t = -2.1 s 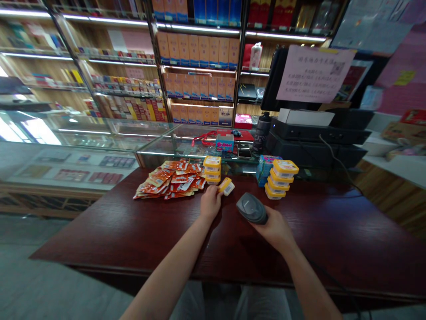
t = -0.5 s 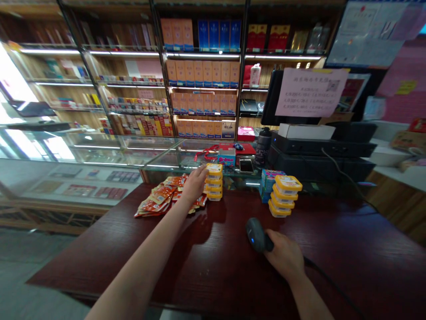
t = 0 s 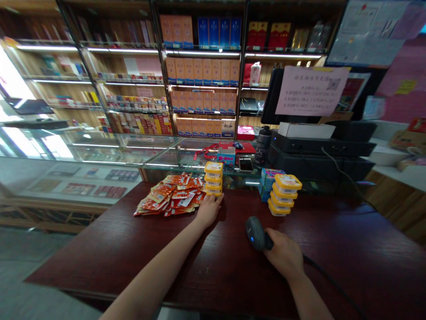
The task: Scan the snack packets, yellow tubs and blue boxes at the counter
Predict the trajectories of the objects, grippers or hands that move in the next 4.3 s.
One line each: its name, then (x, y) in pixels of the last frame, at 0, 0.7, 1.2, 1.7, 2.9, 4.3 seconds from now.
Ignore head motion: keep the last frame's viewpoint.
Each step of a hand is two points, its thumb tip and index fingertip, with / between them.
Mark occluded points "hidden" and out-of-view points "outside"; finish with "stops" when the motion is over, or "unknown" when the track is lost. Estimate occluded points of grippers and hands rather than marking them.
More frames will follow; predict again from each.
gray handheld barcode scanner: (256, 234) (257, 233) (258, 231) (258, 231) (261, 225) (260, 233)
small yellow tub: (288, 183) (288, 183) (289, 180) (269, 176) (231, 200) (232, 190)
left hand: (219, 207)/(224, 195) (222, 204)/(225, 195) (281, 188)/(286, 180) (259, 183)/(263, 179) (226, 206)/(226, 205) (233, 196)/(236, 194)

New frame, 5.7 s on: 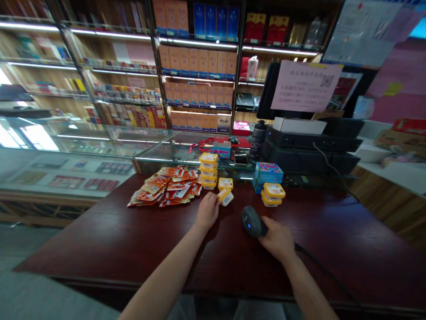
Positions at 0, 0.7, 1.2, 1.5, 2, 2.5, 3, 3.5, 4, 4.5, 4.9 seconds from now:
small yellow tub: (225, 196) (224, 197) (228, 187) (229, 177) stops
small yellow tub: (274, 191) (274, 191) (274, 191) (274, 191) (274, 191) (274, 191) (276, 188) (229, 196) (222, 196) stops
left hand: (220, 201)/(221, 202) (219, 202)/(219, 203) (221, 195)/(224, 192) (223, 183)/(227, 182) (222, 183)/(223, 183) (259, 197)/(263, 192) (270, 193)/(270, 194) (223, 200)/(225, 200) (216, 201)/(216, 200) (217, 202)/(217, 200) (216, 204)/(220, 200)
right hand: (261, 232)/(258, 224) (255, 232)/(254, 222) (265, 235)/(261, 227) (267, 236)/(261, 227) (266, 235)/(260, 227) (266, 234)/(262, 229) (267, 234)/(264, 228) (265, 235)/(262, 227) (254, 230)/(254, 223) (248, 232)/(248, 222) (265, 232)/(262, 223)

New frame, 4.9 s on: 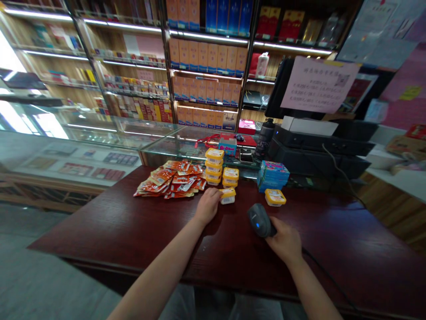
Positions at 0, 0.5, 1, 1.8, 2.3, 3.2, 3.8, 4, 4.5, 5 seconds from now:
small yellow tub: (228, 195) (234, 167) stops
small yellow tub: (275, 197) (275, 197) (275, 197) (275, 197) (276, 195) (227, 193) (227, 194) (226, 193) (235, 176) (235, 158)
left hand: (220, 199)/(224, 196) (226, 171)/(231, 169) (228, 171)/(230, 170) (261, 202)/(269, 195) (269, 202)/(268, 202) (219, 196)/(221, 196) (220, 197)/(221, 196) (220, 197)/(221, 196) (224, 182)/(229, 178) (226, 163)/(232, 161)
right hand: (268, 230)/(265, 220) (270, 233)/(264, 224) (269, 233)/(263, 225) (270, 236)/(263, 228) (269, 235)/(264, 228) (257, 232)/(255, 221) (252, 228)/(251, 218) (256, 230)/(255, 221) (269, 232)/(263, 224) (269, 233)/(262, 224)

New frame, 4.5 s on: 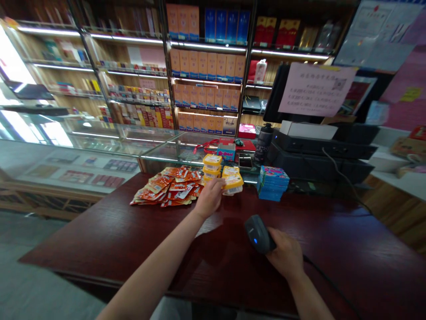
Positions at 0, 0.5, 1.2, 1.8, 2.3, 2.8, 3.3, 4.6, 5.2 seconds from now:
small yellow tub: (232, 183) (233, 164) stops
flat blue and pink box: (275, 172) (275, 172) (275, 172) (275, 172) (275, 171) (258, 183) (225, 195) (221, 204) (218, 202)
left hand: (222, 189)/(227, 186) (224, 170)/(230, 168) (232, 203)/(235, 195) (247, 192)/(252, 187) (277, 180)/(283, 173) (249, 187)/(254, 185) (229, 202)/(223, 199) (216, 203)/(221, 205) (222, 210)/(226, 209)

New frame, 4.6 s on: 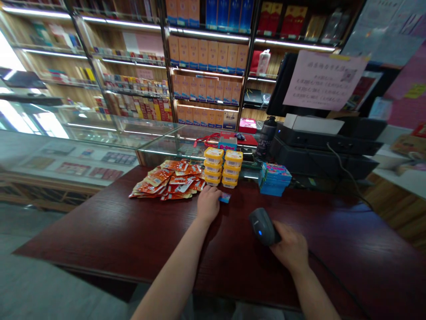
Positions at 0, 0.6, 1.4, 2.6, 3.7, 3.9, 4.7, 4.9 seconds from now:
flat blue and pink box: (277, 171) (277, 171) (279, 167) (215, 190) (209, 184) (218, 191) (222, 196) (222, 196)
left hand: (216, 197)/(222, 199) (223, 204)/(226, 203) (282, 177)/(291, 173) (219, 196)/(210, 188) (210, 190)/(203, 186) (212, 195)/(215, 190) (223, 202)/(223, 198) (223, 202)/(224, 198)

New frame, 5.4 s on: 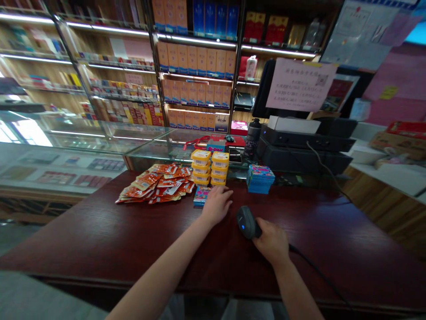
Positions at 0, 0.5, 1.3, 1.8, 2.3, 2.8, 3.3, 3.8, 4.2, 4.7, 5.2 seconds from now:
flat blue and pink box: (262, 171) (262, 171) (220, 182) (203, 191) (203, 192) (209, 189) (211, 195) (210, 193) (206, 192) stops
flat blue and pink box: hidden hidden (261, 174) (261, 174) (261, 174) (261, 174) (261, 174) (261, 174) (261, 174) (262, 173) (245, 176)
left hand: (230, 201)/(235, 194) (264, 180)/(272, 174) (218, 189)/(213, 188) (205, 196)/(199, 194) (205, 197)/(199, 194) (204, 197)/(210, 190) (212, 205)/(214, 200) (212, 202)/(213, 196) (245, 198)/(252, 189) (266, 181)/(269, 182) (238, 181)/(240, 180)
right hand: (256, 232)/(254, 226) (257, 234)/(254, 227) (257, 234)/(254, 228) (244, 231)/(245, 221) (244, 229)/(245, 221) (256, 233)/(254, 224) (258, 235)/(256, 227) stops

